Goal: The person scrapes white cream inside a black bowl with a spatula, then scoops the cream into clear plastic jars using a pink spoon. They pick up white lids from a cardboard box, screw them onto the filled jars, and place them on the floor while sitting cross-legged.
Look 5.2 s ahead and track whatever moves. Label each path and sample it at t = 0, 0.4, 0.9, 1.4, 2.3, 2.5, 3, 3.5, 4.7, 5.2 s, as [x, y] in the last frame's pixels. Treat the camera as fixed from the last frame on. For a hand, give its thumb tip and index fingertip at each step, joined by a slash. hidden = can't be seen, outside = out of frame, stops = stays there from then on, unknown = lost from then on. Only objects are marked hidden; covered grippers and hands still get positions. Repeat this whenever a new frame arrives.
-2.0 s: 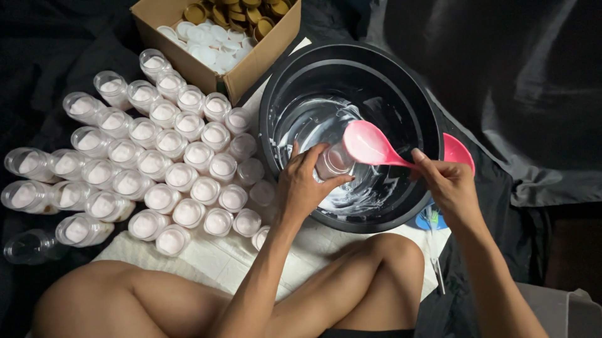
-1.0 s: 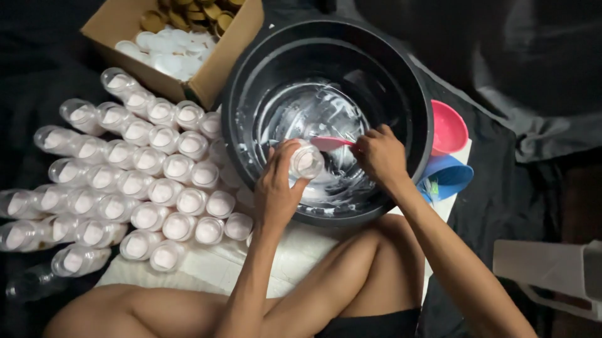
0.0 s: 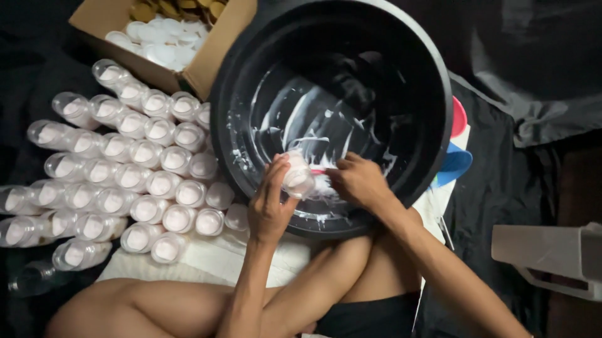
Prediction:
pink plastic spoon: [321, 172] [334, 178] [271, 151] [340, 106] [347, 131] [347, 133] [344, 134] [342, 132] [354, 130] [328, 113]
clear plastic jar of cream: [297, 179] [301, 186] [297, 177] [308, 156] [318, 148] [317, 148] [317, 147] [315, 147] [316, 148] [320, 186]
left hand: [303, 180]/[292, 166] [304, 185]/[295, 170] [302, 176]/[288, 161] [325, 170]/[300, 138] [333, 162]/[308, 132] [334, 161]/[307, 132] [336, 160]/[308, 132] [335, 160]/[308, 132] [332, 161]/[304, 133] [333, 197]/[315, 170]
right hand: [331, 177]/[333, 176] [356, 185]/[359, 188] [303, 156]/[301, 155] [366, 125]/[370, 119] [391, 148]/[389, 146] [391, 148]/[387, 148] [386, 153]/[385, 152] [384, 154]/[383, 151] [390, 148]/[394, 142] [348, 129]/[348, 121]

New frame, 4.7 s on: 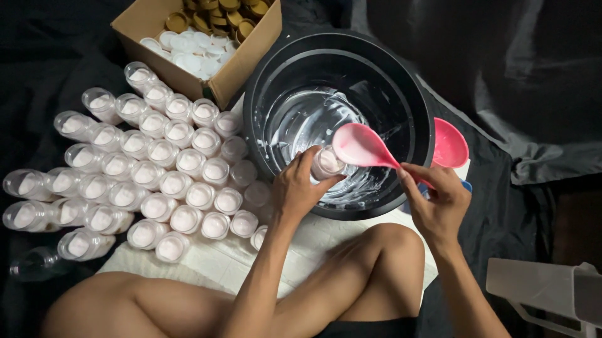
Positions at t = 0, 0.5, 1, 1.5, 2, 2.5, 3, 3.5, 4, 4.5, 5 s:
pink plastic spoon: [367, 149] [343, 132] [310, 178] [345, 170] [317, 155] [318, 185] [338, 182] [303, 180] [314, 147] [367, 159] [370, 159]
clear plastic jar of cream: [328, 163] [329, 199] [319, 208] [322, 215] [323, 218] [323, 220] [322, 222] [322, 220] [319, 206] [333, 175] [334, 168]
left hand: [342, 177]/[319, 148] [340, 212]/[327, 183] [330, 215]/[316, 193] [331, 222]/[319, 200] [332, 224]/[320, 203] [329, 226]/[321, 205] [327, 226]/[321, 206] [330, 227]/[323, 205] [331, 218]/[316, 190] [341, 194]/[324, 163] [348, 184]/[330, 152]
right hand: [400, 169]/[404, 164] [359, 149]/[360, 142] [328, 176]/[331, 181] [364, 187]/[365, 188] [334, 173]/[331, 169] [334, 189]/[335, 188] [360, 192]/[362, 197] [322, 196]/[326, 194] [340, 166]/[338, 159] [390, 185]/[392, 171] [400, 187]/[400, 176]

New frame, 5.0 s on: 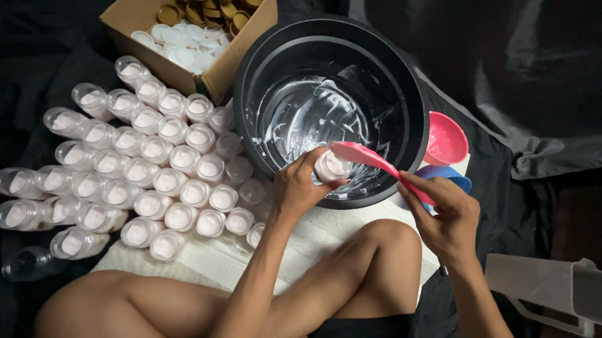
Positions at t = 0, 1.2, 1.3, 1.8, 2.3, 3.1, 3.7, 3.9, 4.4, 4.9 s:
pink plastic spoon: [368, 158] [370, 162] [368, 167] [382, 156] [445, 153] [458, 156] stops
clear plastic jar of cream: [332, 166] [331, 164] [330, 166] [331, 165] [328, 167] [337, 197] [328, 201] [328, 213] [325, 207] [325, 204]
left hand: [346, 182]/[328, 150] [343, 180]/[326, 148] [342, 180]/[325, 148] [339, 184]/[323, 151] [340, 184]/[324, 152] [326, 230]/[352, 177] [319, 233]/[345, 185] [309, 239]/[343, 196] [311, 232]/[340, 191] [317, 232]/[337, 188]
right hand: [399, 186]/[399, 175] [393, 193]/[396, 185] [395, 192]/[398, 185] [422, 179]/[420, 181] [465, 163]/[465, 161] [376, 210]/[353, 163] [384, 211]/[357, 174] [393, 221]/[358, 185] [401, 232]/[365, 210] [372, 233]/[348, 206]

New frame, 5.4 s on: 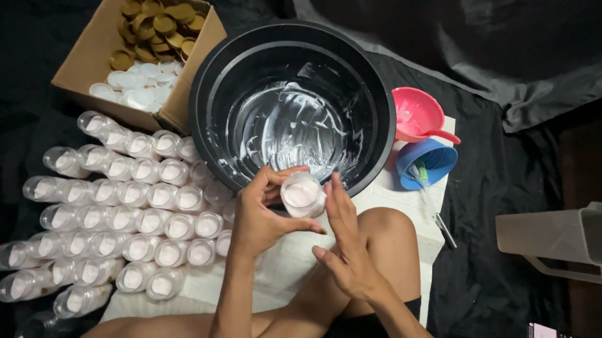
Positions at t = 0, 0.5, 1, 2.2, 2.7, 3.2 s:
clear plastic jar of cream: [303, 195] [303, 198] [287, 199] [297, 240] [289, 225] [289, 225]
large black bowl: [292, 115] [292, 115] [292, 115] [290, 119] [347, 53] outside
left hand: [322, 230]/[288, 190] [329, 221]/[285, 192] [313, 225]/[275, 193] [314, 249]/[288, 232] [306, 260]/[276, 241] [300, 233]/[275, 214]
right hand: [316, 248]/[325, 191] [328, 238]/[328, 187] [358, 227]/[334, 213] [333, 187]/[343, 183] [429, 184]/[436, 180] [585, 172]/[599, 182]

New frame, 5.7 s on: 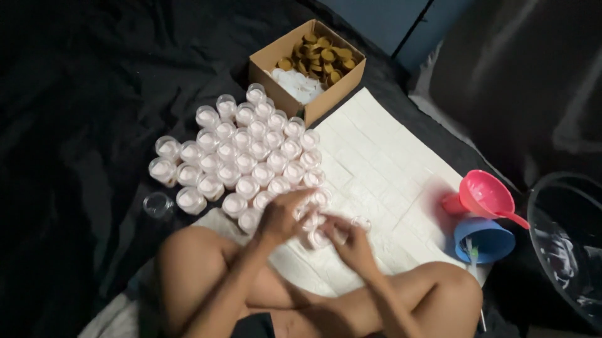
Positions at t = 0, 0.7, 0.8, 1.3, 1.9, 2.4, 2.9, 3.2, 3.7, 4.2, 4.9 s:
clear plastic jar of cream: [358, 226] [358, 226] [358, 226] [358, 226] [358, 226] [358, 226] [358, 226] [341, 221] [358, 223] [363, 229] [368, 233]
cardboard box of lids: [307, 72] [310, 71] [310, 71] [380, 76] [383, 167] [386, 161] stops
left hand: [311, 213]/[315, 191] [274, 158]/[277, 157] [271, 158]/[274, 157] [263, 156]/[264, 154] [260, 165]/[259, 159] [267, 195]/[267, 184] [316, 261]/[307, 237] [318, 260]/[309, 237] [325, 258]/[308, 234] [325, 252]/[305, 229] [361, 257]/[358, 230]
right hand: [324, 226]/[321, 231] [319, 96]/[321, 104] [326, 96]/[323, 103] [422, 108]/[419, 103] [434, 190]/[435, 177] [392, 207]/[391, 206] [350, 237]/[370, 216] [335, 232]/[353, 209] [354, 234]/[373, 210] [363, 240]/[377, 218] [373, 241]/[397, 222]

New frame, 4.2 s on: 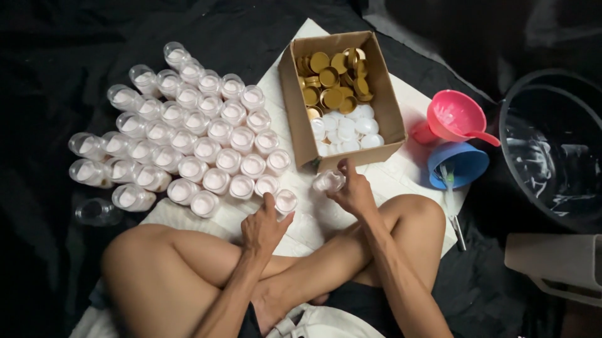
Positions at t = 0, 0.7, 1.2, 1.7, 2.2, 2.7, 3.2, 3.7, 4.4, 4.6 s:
clear plastic jar of cream: [328, 182] [332, 186] [344, 177] [294, 204] [245, 219] stops
left hand: [291, 216]/[266, 197] [325, 215]/[320, 185] [297, 217]/[319, 202] [131, 208]/[168, 173] [175, 205]/[199, 170] [241, 224]/[264, 181] [183, 204]/[202, 162] [190, 201]/[205, 162] [194, 199]/[201, 161] [195, 197]/[201, 162]
right hand: [328, 195]/[340, 168] [334, 196]/[357, 170] [338, 187]/[359, 160] [294, 221]/[312, 186] [245, 224]/[259, 196] [318, 201]/[329, 172] [319, 213]/[305, 182] [321, 205]/[293, 177] [327, 206]/[302, 166] [348, 207]/[333, 165]

